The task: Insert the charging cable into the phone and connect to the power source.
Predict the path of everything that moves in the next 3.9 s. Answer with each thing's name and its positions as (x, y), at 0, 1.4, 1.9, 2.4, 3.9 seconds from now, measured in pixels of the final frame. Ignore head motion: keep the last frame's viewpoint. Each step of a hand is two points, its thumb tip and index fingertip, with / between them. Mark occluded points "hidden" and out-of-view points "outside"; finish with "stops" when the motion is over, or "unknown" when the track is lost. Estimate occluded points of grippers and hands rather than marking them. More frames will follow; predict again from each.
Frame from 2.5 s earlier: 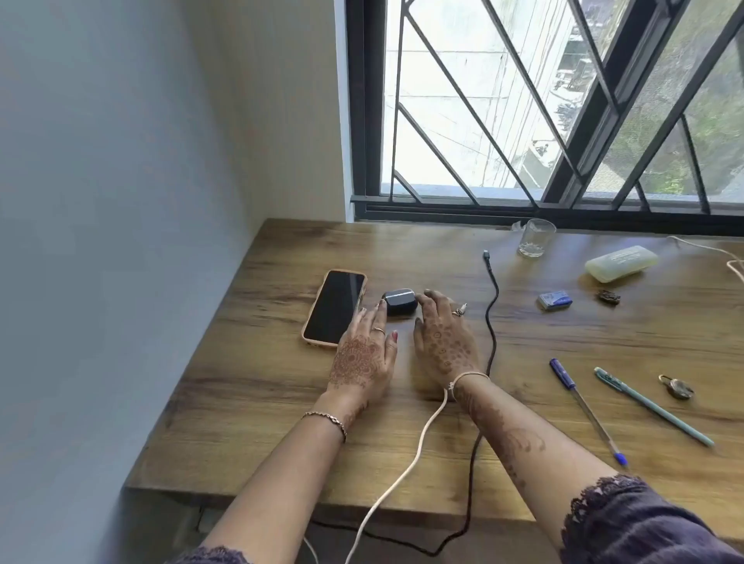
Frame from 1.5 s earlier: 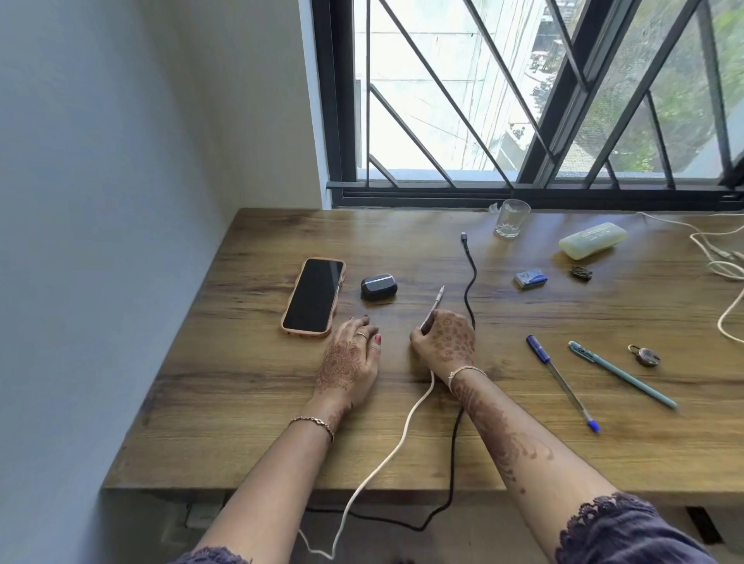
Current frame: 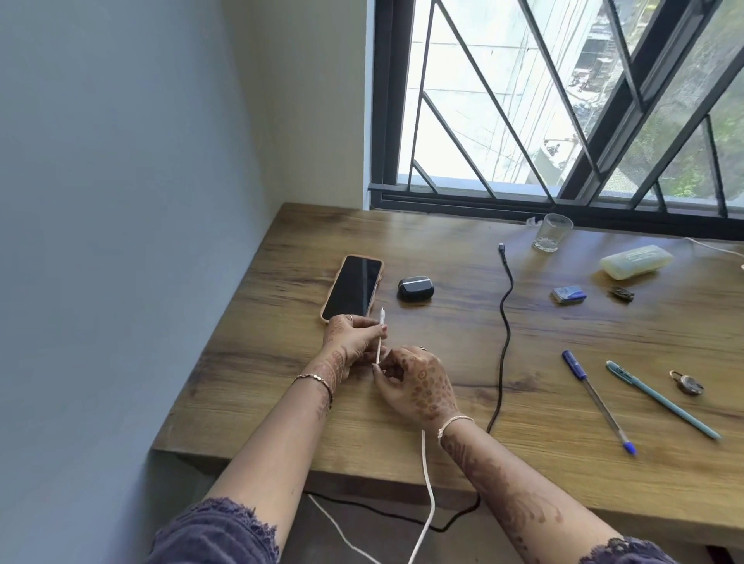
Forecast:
white charging cable: (425, 471) (385, 431) (381, 424) (378, 421) (380, 433)
left hand: (385, 330)/(380, 327) (335, 335)/(332, 328) (328, 327)/(320, 311) (324, 327)/(324, 311) (335, 337)/(340, 331)
right hand: (375, 368)/(381, 369) (370, 290)/(374, 294) (363, 292)/(367, 302) (362, 299)/(368, 295) (356, 304)/(359, 292)

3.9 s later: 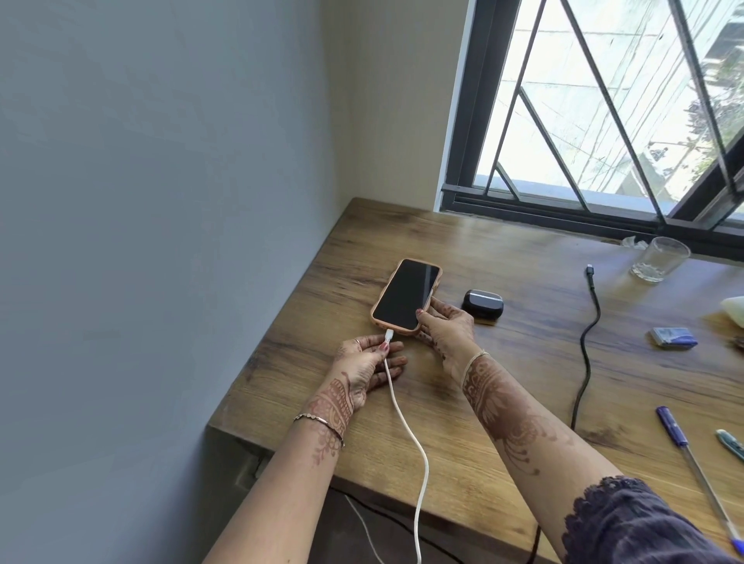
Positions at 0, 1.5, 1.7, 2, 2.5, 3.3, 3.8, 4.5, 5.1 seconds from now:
white charging cable: (424, 456) (423, 463) (423, 465) (424, 469) (424, 474) (421, 488) (436, 467) stops
black charging cable: (577, 407) (577, 407) (577, 407) (577, 407) (577, 407) (577, 407) (577, 407) (610, 506) (641, 545)
left hand: (389, 346)/(396, 340) (399, 345)/(381, 340) (399, 344)/(382, 341) (403, 344)/(387, 344) (403, 342)/(392, 345) (427, 340)/(416, 338) (494, 359)/(493, 355) (536, 377)/(543, 373) (543, 349)/(549, 350)
right hand: (415, 313)/(420, 300) (415, 315)/(419, 302) (416, 314)/(419, 308) (421, 315)/(421, 315) (427, 327)/(428, 323) (510, 349)/(511, 344) (572, 372)/(595, 371) (576, 398)/(583, 404) (567, 467)/(570, 464)

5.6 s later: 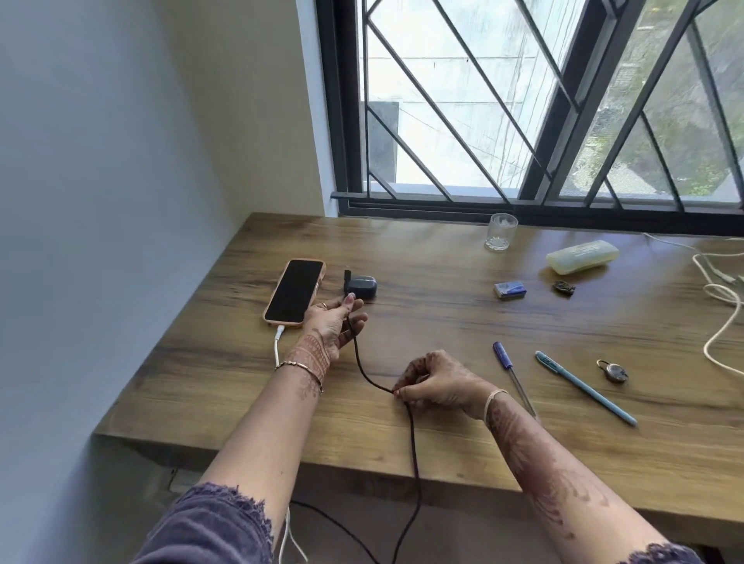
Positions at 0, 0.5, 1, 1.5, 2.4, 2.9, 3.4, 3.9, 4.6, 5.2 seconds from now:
black charging cable: (412, 428) (342, 438) (341, 408) (342, 401) (333, 411) (335, 413) (338, 418) (342, 428) (328, 469) (328, 469)
left hand: (355, 299)/(359, 299) (349, 325)/(346, 318) (361, 309)/(356, 310) (359, 310)/(353, 309) (359, 309)/(355, 314) (359, 309)/(354, 319) (360, 310)/(353, 319) (357, 307)/(352, 319) (274, 385)/(276, 380) (134, 542)/(142, 533)
right hand: (398, 396)/(398, 393) (385, 349)/(386, 348) (371, 284)/(378, 274) (358, 283)/(365, 275) (362, 285)/(363, 284) (359, 290)/(361, 287) (359, 296)/(363, 285) (381, 287)/(380, 285) (316, 370)/(304, 360) (196, 528)/(190, 509)

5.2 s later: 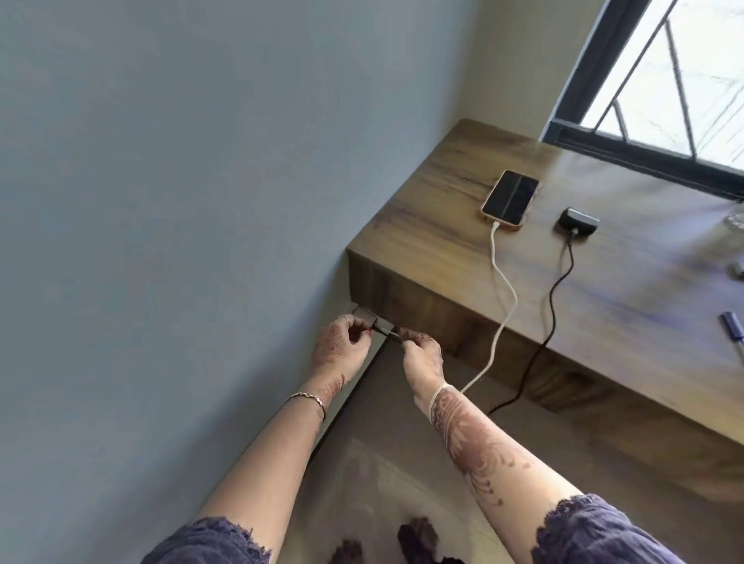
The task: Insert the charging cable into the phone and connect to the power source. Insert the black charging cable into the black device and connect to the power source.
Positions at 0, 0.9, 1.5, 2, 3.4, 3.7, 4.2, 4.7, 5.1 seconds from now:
left hand: (369, 333)/(371, 330) (359, 363)/(353, 323) (351, 358)/(347, 322) (358, 324)/(358, 291) (487, 221)/(477, 206) (494, 202)/(480, 193) (484, 204)/(486, 202) (482, 205)/(482, 196) (486, 205)/(490, 194)
right hand: (404, 345)/(397, 332) (373, 323)/(375, 320) (369, 334)/(370, 318) (403, 324)/(396, 305) (528, 224)/(529, 213) (525, 213)/(526, 205) (523, 216)/(529, 204) (521, 215)/(534, 200) (525, 212)/(538, 201)

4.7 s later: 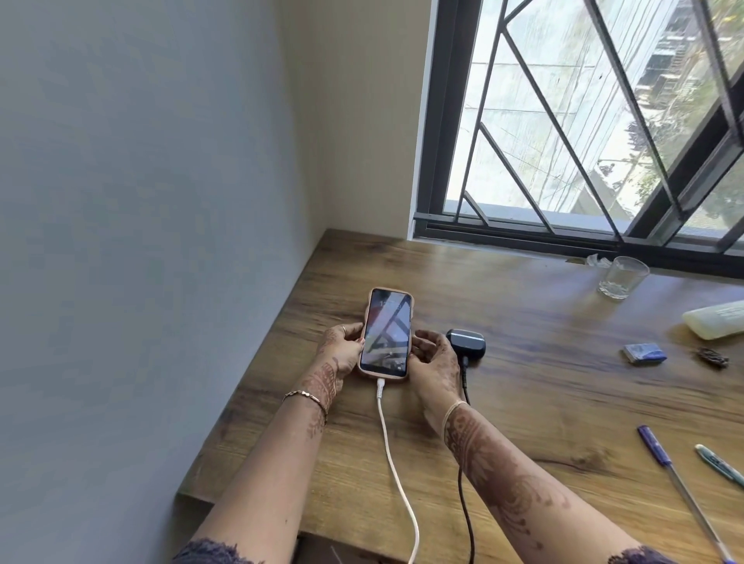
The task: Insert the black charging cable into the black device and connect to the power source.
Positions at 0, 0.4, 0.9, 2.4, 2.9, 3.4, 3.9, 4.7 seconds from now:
right hand: (403, 354)/(410, 337) (406, 351)/(416, 335) (408, 336)/(406, 327) (410, 339)/(408, 328) (410, 339)/(407, 329) (410, 339)/(408, 329) (410, 340)/(408, 331) (408, 345)/(411, 331)

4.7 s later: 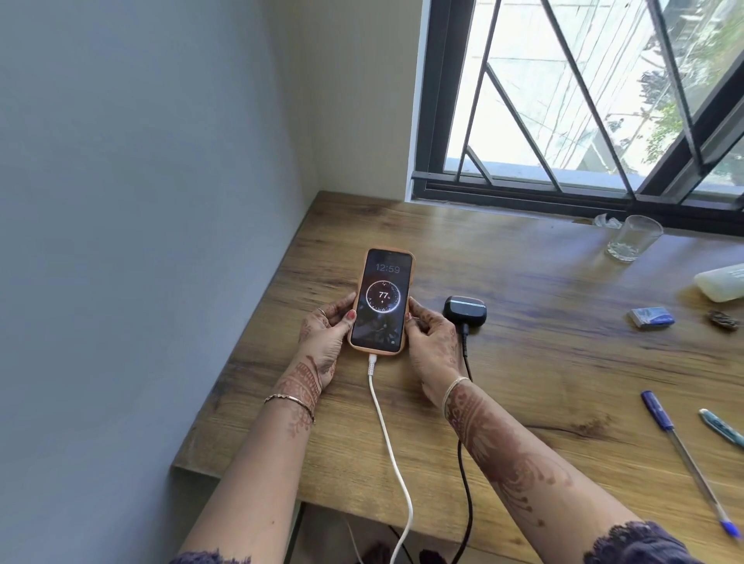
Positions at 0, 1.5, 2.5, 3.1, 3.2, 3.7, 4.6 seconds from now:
left hand: (355, 317)/(356, 300) (353, 318)/(355, 302) (353, 319)/(355, 304) (426, 304)/(426, 286) (444, 311)/(440, 294) (447, 316)/(444, 299) (454, 319)/(449, 302)
right hand: (405, 314)/(409, 298) (404, 313)/(405, 299) (406, 314)/(409, 305) (483, 309)/(481, 299) (491, 316)/(493, 306) (487, 312)/(484, 301) (490, 314)/(491, 300)

